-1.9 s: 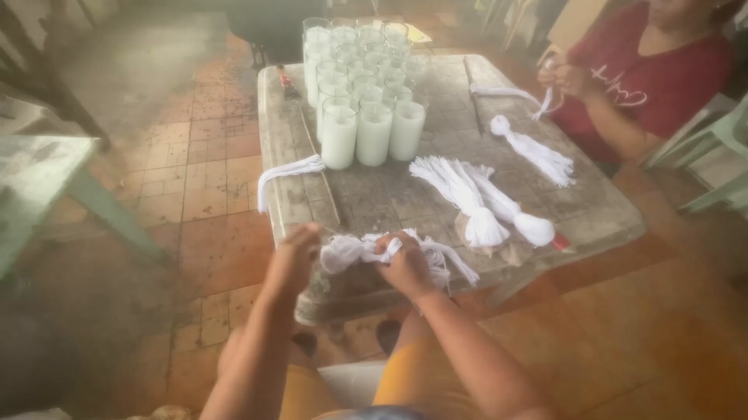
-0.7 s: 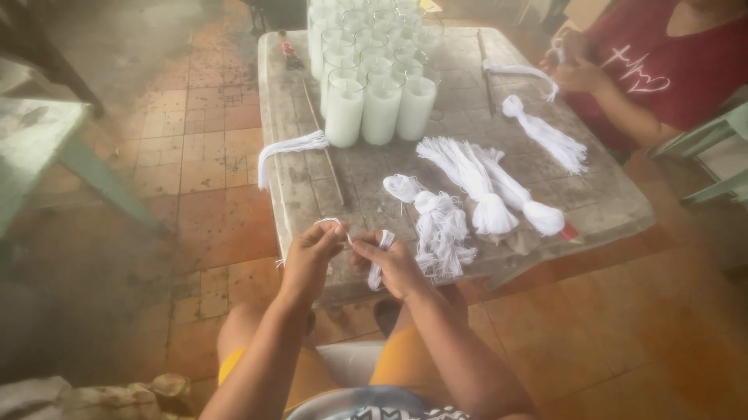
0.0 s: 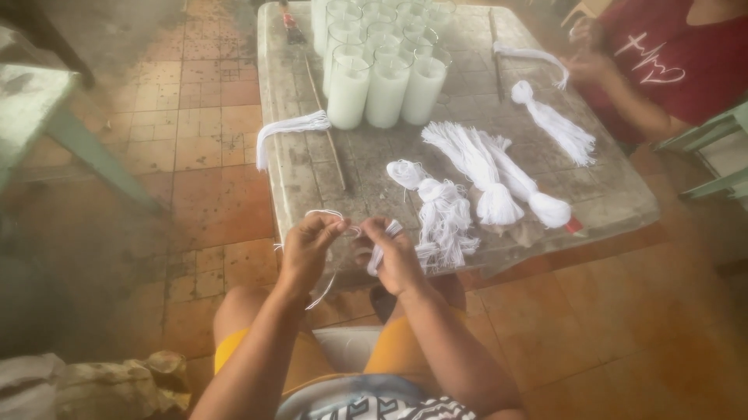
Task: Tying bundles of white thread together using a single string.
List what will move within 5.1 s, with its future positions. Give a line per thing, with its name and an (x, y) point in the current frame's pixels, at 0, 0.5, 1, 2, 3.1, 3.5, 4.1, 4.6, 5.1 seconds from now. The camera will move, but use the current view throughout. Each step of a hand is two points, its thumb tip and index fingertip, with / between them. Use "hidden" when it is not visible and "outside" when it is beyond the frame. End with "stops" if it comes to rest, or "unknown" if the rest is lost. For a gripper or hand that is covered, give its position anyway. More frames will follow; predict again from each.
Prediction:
looped hank of white strings: (382, 245) (379, 238) (550, 247) (467, 319) (456, 250) (456, 251) (463, 245) (414, 252) (403, 251)
single white string: (330, 215) (327, 213) (574, 214) hidden (372, 226) (367, 230) (369, 226) (344, 244) (372, 245)
single white string: (321, 292) (328, 285) (220, 222) (368, 168) stops
left hand: (349, 224)/(347, 228) (346, 227)/(342, 230) (170, 217)/(176, 211) (409, 193)/(424, 199) (316, 219)/(314, 219) (307, 228)/(309, 229) (298, 233)/(299, 232) (375, 230)/(377, 224) (373, 252)/(371, 252)
right hand: (368, 220)/(364, 225) (343, 233)/(342, 230) (622, 231)/(620, 226) (439, 302)/(436, 305) (451, 213)/(448, 215) (447, 214)/(444, 216) (474, 216)/(474, 219) (380, 247)/(383, 254) (382, 247)/(376, 242)

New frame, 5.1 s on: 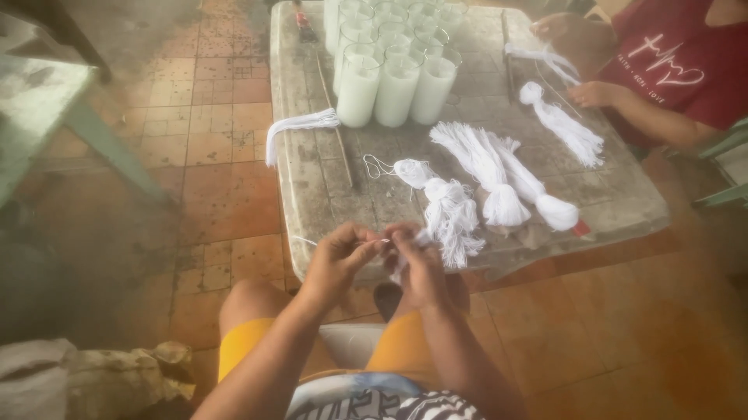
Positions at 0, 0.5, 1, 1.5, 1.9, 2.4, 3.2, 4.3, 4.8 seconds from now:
looped hank of white strings: (411, 247) (387, 270) (399, 270) (402, 265) (393, 275) (544, 241) (401, 233) (443, 265) (456, 256)
single white string: (381, 240) (374, 237) (383, 243) (397, 248) (390, 256) hidden hidden hidden hidden
single white string: (378, 166) (378, 166) (378, 166) (378, 166) (378, 166) (379, 159) (362, 214) (387, 220) (377, 224)
left hand: (382, 248)/(380, 247) (366, 238)/(364, 241) (378, 248)/(375, 251) (383, 249)/(381, 248) (394, 250)/(395, 248) (381, 180)/(381, 171) (357, 216)/(358, 210) (337, 229)/(341, 219) (330, 233)/(333, 233)
right hand: (391, 242)/(385, 238) (379, 245)/(378, 252) (390, 244)/(389, 245) (417, 239)/(412, 255) (465, 227)/(464, 226) (532, 212)/(539, 192) (365, 235)/(370, 210) (451, 212)/(448, 216) (458, 213)/(457, 216)

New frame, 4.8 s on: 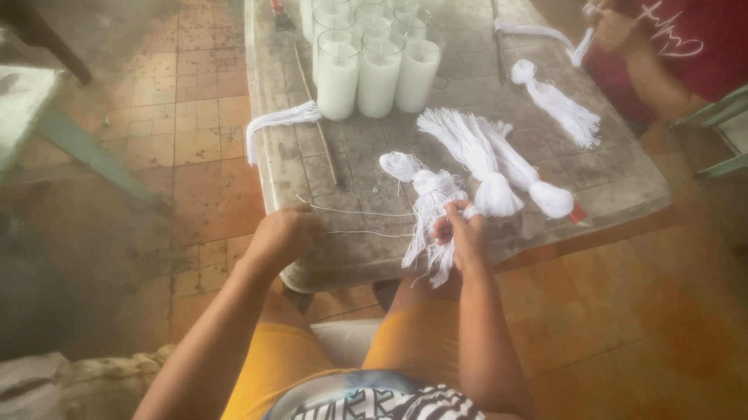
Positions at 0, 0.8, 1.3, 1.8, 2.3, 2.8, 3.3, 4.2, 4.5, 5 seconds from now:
looped hank of white strings: (449, 250) (450, 240) (450, 242) (451, 243) (443, 249) (372, 284) (368, 291) (384, 277) (393, 271) (371, 297)
single white string: (365, 222) (365, 209) (366, 214) (364, 216) (356, 212) (292, 248) (278, 255) (363, 253) (370, 254) (378, 267)
left hand: (316, 234)/(320, 233) (302, 193)/(302, 195) (282, 196)/(278, 199) (300, 207)/(295, 213) (272, 218)/(273, 215) (374, 251)/(375, 242) (362, 272)/(367, 274) (358, 255)/(357, 255) (361, 253)/(359, 250) (378, 255)/(377, 256)
right hand: (449, 204)/(449, 207) (432, 210)/(432, 212) (433, 209)/(432, 211) (433, 212)/(432, 214) (446, 209)/(451, 210) (359, 250)/(364, 251) (344, 250)/(345, 263) (372, 249)/(372, 247) (383, 246)/(380, 252) (356, 312)/(351, 292)

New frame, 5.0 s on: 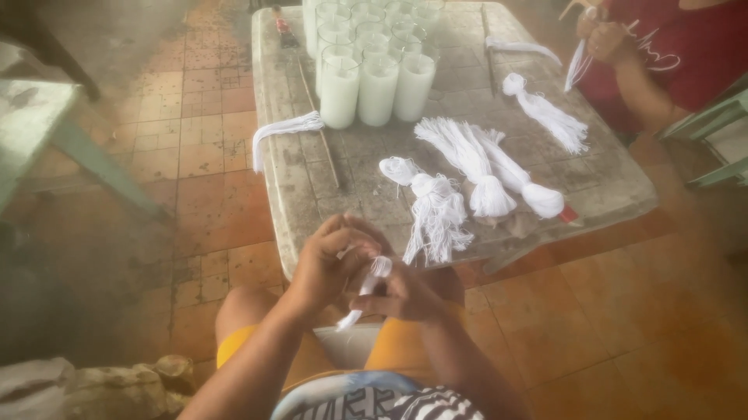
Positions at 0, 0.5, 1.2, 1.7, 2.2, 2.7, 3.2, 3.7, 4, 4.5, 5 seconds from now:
looped hank of white strings: (369, 286) (471, 233) (423, 210) (432, 212) (433, 230) (434, 240) (436, 238) (437, 242) (459, 235) (379, 271) (392, 253)
single white string: hidden hidden hidden (196, 168) (364, 196) (361, 203) (358, 229) (359, 232) (359, 216) (308, 238) (367, 243)
left hand: (376, 250)/(375, 250) (370, 203)/(372, 199) (372, 163)/(370, 163) (274, 163)/(270, 173) (314, 191)/(312, 194) (316, 201)/(312, 203) (303, 241)/(302, 241) (300, 252)/(300, 247) (288, 236)/(286, 232) (373, 238)/(377, 229) (364, 251)/(364, 250)
right hand: (356, 301)/(351, 282) (495, 190)/(517, 172) (398, 206)/(411, 184) (403, 203)/(407, 191) (420, 201)/(420, 204) (442, 195)/(440, 199) (445, 198)/(442, 193) (450, 193)/(448, 190) (461, 192)/(470, 188) (364, 243)/(380, 211) (375, 236)/(371, 233)

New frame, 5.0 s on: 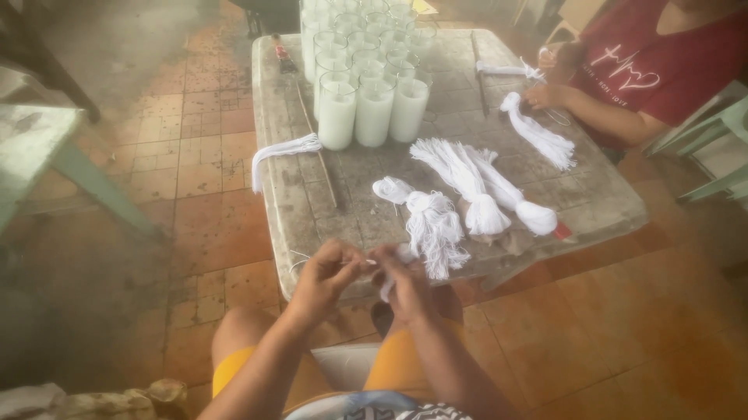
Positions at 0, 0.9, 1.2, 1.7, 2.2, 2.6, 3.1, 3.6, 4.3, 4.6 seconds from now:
looped hank of white strings: (394, 271) (389, 277) (391, 277) (389, 278) (388, 280) (385, 283) (372, 286) (374, 285) (377, 284) (390, 275)
single white string: (369, 261) (371, 260) (369, 259) (378, 262) (372, 271) (372, 271) (353, 263) (373, 264) (374, 275) (382, 278)
left hand: (367, 269)/(367, 268) (365, 270)/(365, 270) (366, 264)/(366, 266) (366, 264)/(366, 265) (369, 259)/(378, 271) (372, 265)/(376, 274) (355, 254)/(354, 255) (359, 265)/(361, 264) (379, 271)/(379, 273) (384, 284)/(381, 288)
right hand: (377, 255)/(373, 251) (374, 257)/(373, 261) (375, 259)/(374, 261) (392, 254)/(387, 266) (391, 260)/(388, 272) (386, 260)/(383, 273) (367, 273)/(364, 287) (387, 254)/(389, 267) (361, 308)/(361, 247) (438, 270)/(374, 227)

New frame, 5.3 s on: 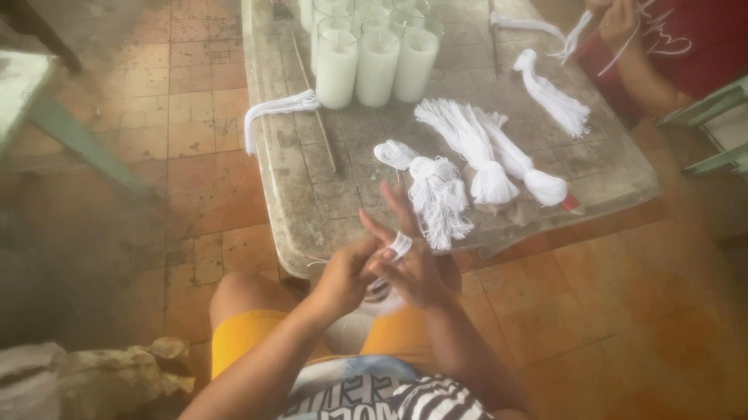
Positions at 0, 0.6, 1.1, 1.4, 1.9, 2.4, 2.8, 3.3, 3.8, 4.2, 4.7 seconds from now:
knotted white thread bundle with frayed ends: (432, 184) (432, 184) (421, 176) (428, 173) (427, 177) (427, 174) (435, 173) (416, 173) stops
looped hank of white strings: (397, 250) (505, 165) (458, 190) (462, 191) (461, 193) (461, 188) (454, 186) (391, 194) (424, 189) stops
single white string: hidden hidden hidden hidden (405, 146) (355, 149) (304, 151) (309, 207) (359, 171) (355, 174) (357, 201)
left hand: (393, 255)/(397, 249) (364, 217)/(366, 218) (378, 146)/(378, 142) (392, 147)/(394, 141) (391, 155)/(395, 150) (396, 158)/(396, 159) (182, 135)/(191, 141) (359, 172)/(357, 178) (318, 172)/(314, 178) (311, 174)/(307, 179) (314, 211)/(311, 209)
right hand: (374, 259)/(363, 213) (503, 140)/(527, 125) (406, 150)/(407, 149) (409, 150)/(408, 149) (412, 146)/(410, 150) (410, 142)/(409, 139) (397, 150)/(407, 131) (352, 189)/(351, 183) (437, 156)/(433, 160) (451, 158)/(445, 162) (452, 157)/(445, 161)

